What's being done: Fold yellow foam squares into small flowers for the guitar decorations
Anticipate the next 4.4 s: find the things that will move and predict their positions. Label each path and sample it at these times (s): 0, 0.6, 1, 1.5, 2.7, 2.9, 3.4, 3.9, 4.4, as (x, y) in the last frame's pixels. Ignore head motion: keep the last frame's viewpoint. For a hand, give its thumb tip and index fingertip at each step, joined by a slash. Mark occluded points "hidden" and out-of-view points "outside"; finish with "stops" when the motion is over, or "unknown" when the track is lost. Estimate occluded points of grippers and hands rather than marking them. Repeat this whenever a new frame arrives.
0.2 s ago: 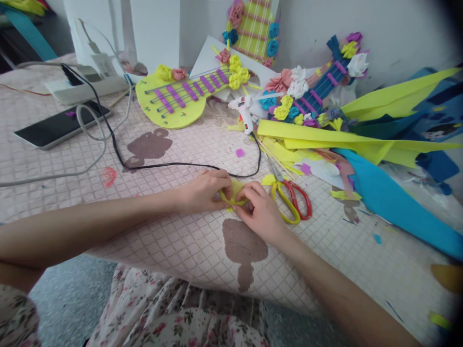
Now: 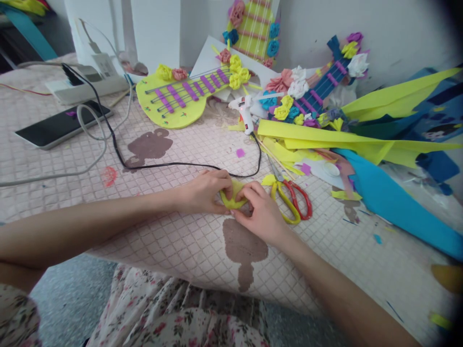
left hand: (229, 212)/(227, 199) (228, 199)/(228, 200) (228, 203)/(228, 199) (227, 207)/(228, 198) stops
right hand: (234, 210)/(237, 203) (234, 206)/(238, 204) (240, 202)/(240, 200) (240, 200)/(240, 202) (233, 208)/(239, 200) (236, 208)/(238, 202) (246, 199)/(241, 192) (241, 200)/(241, 203) (240, 201)/(241, 203)

